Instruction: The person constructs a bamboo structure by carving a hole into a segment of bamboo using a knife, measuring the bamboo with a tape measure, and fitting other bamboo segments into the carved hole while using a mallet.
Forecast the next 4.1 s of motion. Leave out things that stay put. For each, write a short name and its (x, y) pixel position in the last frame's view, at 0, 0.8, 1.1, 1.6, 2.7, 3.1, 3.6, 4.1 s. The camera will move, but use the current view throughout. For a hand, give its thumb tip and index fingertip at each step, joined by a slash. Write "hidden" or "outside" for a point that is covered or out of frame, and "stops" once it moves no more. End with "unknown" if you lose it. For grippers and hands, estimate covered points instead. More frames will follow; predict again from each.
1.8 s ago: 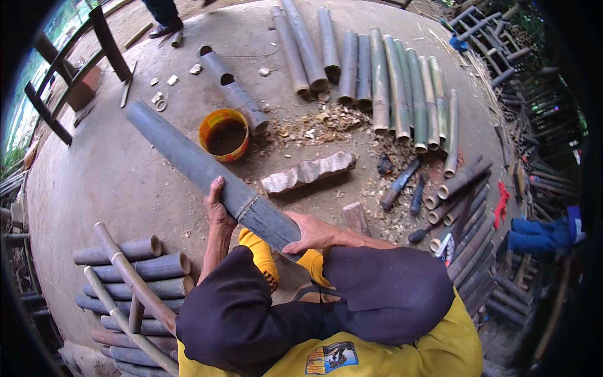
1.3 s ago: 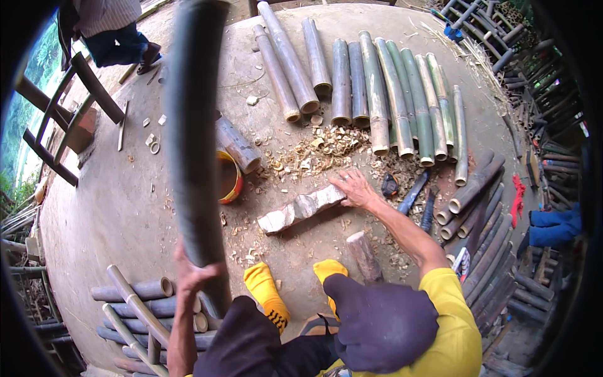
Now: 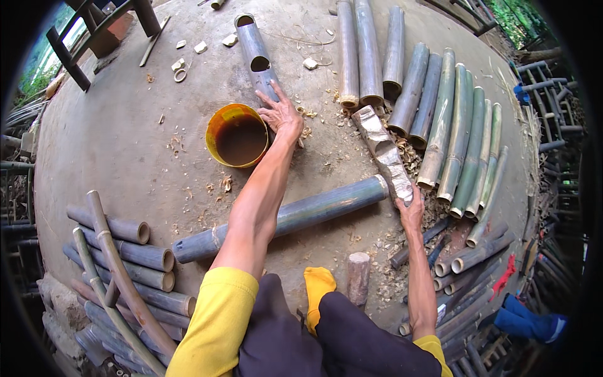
thick blue-gray bamboo segment: (287, 218) (287, 218) (287, 218) (285, 215) (293, 207) stops
bamboo segment with carved holes: (264, 75) (288, 139) (346, 239) (298, 248) (295, 238) (287, 235) (282, 237) (272, 238)
left hand: (288, 113)/(270, 81) (290, 190)/(284, 161) (255, 299)/(269, 254) (181, 230)/(175, 220) (179, 216)/(173, 210) (178, 229)/(171, 214) (188, 218)/(186, 208) (210, 245)/(186, 215)
right hand: (398, 201)/(414, 182) (399, 191)/(411, 182) (349, 243)/(337, 225) (326, 241)/(316, 236) (384, 234)/(391, 230) (358, 244)/(364, 239) (360, 245)/(366, 239) (366, 246)/(370, 242)

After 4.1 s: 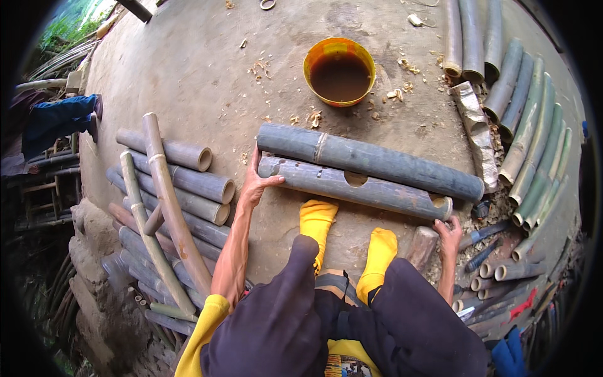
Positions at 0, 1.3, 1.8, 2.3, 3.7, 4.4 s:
thick blue-gray bamboo segment: (372, 160) (379, 163) (382, 161) (387, 156) stops
yellow and black tape measure: (481, 209) (481, 209) (481, 209) (481, 209) (431, 219) (485, 208)
left hand: (285, 180)/(261, 144) (277, 170)/(266, 145) (270, 164)/(261, 141) (237, 155)/(225, 139) (262, 155)/(267, 146) (248, 121)/(248, 118)
right hand: (436, 221)/(440, 218) (471, 213)/(484, 191) (471, 211)/(482, 191) (465, 264)/(473, 261) (444, 211)/(430, 210) (496, 204)/(488, 205)

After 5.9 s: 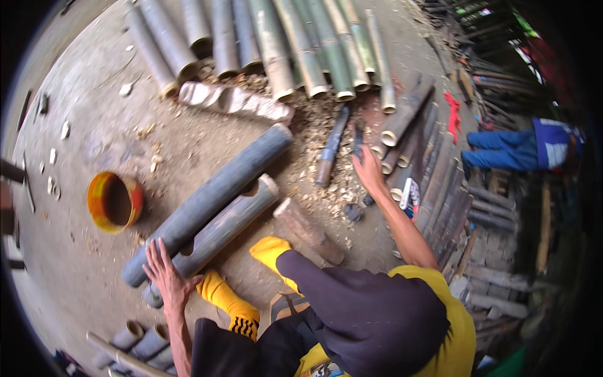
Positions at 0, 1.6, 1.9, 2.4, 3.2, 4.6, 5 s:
thick blue-gray bamboo segment: (205, 202) (203, 196) (203, 198) (202, 200) (200, 204) hidden (193, 221)
bamboo segment with carved holes: (215, 238) (202, 238) (202, 240) (203, 240) (204, 242) hidden (202, 251)
short black-handled carving knife: (358, 141) hidden hidden hidden hidden (195, 257) (190, 259)
left hand: (199, 278)/(161, 240) (202, 246)/(165, 222) (203, 246)/(165, 222) unknown
right hand: (353, 159)/(360, 149) (316, 178)/(319, 182) (307, 184)/(309, 189) (303, 188)/(305, 192) (301, 191)/(302, 196) (208, 266)/(200, 253) (201, 265)/(193, 252)

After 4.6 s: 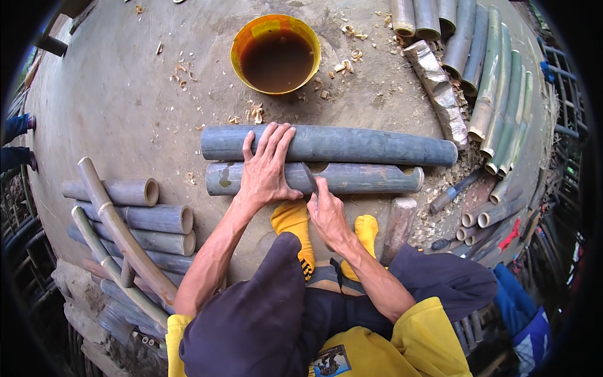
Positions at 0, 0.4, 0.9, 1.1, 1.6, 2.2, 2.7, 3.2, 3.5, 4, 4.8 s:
thick blue-gray bamboo segment: hidden (328, 145) (348, 140) (353, 142) (358, 144) (354, 138) (356, 132) (356, 132) (352, 138) (369, 111) (362, 110)
bamboo segment with carved holes: hidden (315, 180) (334, 176) (338, 177) (344, 178) (344, 173) (321, 172) (471, 147) (509, 150) (510, 132) (510, 132)
notched wooden block: (438, 91) (438, 91) (438, 91) (438, 91) (438, 91) (438, 91) (438, 91) (438, 91) (438, 91) (442, 99) (374, 91)
short black-handled carving knife: (311, 181) (311, 182) (487, 185) (436, 198) (416, 186) (475, 184) (465, 209) (460, 220) stops
right hand: (312, 198)/(316, 180) (313, 194)/(316, 177) (473, 159)/(471, 137) (431, 195)/(433, 178) (411, 196)/(416, 179) (469, 177)/(476, 163) (454, 208)/(470, 209) (447, 173)/(438, 150) (513, 154)/(513, 157) (435, 147)/(450, 130) (407, 115)/(418, 91)

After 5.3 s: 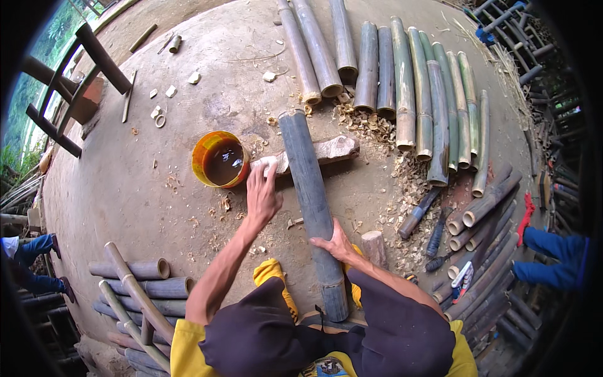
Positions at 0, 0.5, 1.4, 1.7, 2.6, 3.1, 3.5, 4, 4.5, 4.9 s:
thick blue-gray bamboo segment: (314, 207) (319, 212) (315, 192) stops
H-shaped bamboo frame: (147, 328) (147, 328) (142, 327) (87, 330) outside (205, 35) (156, 26) (225, 50) (172, 114) (131, 153)
long machete: (420, 212) (420, 212) (420, 212) (420, 212) (420, 212) (420, 203) (429, 221) (342, 121) (351, 128) (344, 127)
left hand: (281, 195)/(277, 166) (276, 181)/(279, 156) (172, 319)/(163, 313) (119, 351)/(101, 329) (220, 86)/(198, 65) (267, 122)/(229, 105) (299, 127)/(237, 110) (255, 155)/(189, 124) (211, 328)/(84, 163) (258, 308)/(97, 125)
right hand: (312, 242)/(327, 216) (320, 239)/(331, 216) (407, 251)/(408, 239) (383, 234)/(382, 222) (421, 241)/(435, 235) (408, 215)/(416, 220) (390, 236)/(402, 232) (290, 181)/(313, 158) (296, 193)/(317, 166) (301, 204)/(321, 176)

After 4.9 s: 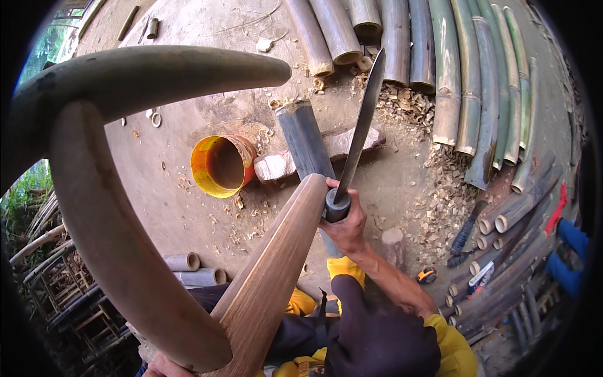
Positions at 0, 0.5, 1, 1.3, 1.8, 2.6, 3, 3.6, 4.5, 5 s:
H-shaped bamboo frame: (118, 245) (116, 244) (122, 241) (126, 241) (113, 248) (50, 211) (124, 213) (145, 217) stops
long machete: (359, 137) (372, 126) (389, 113) (387, 161) (403, 165) (435, 192) (422, 233) (251, 343) (257, 193) (261, 179)
wooden log mallet: (393, 249) (393, 249) (393, 249) (393, 249) (393, 249) (393, 249) (393, 249) (393, 249) (390, 207) (363, 186)

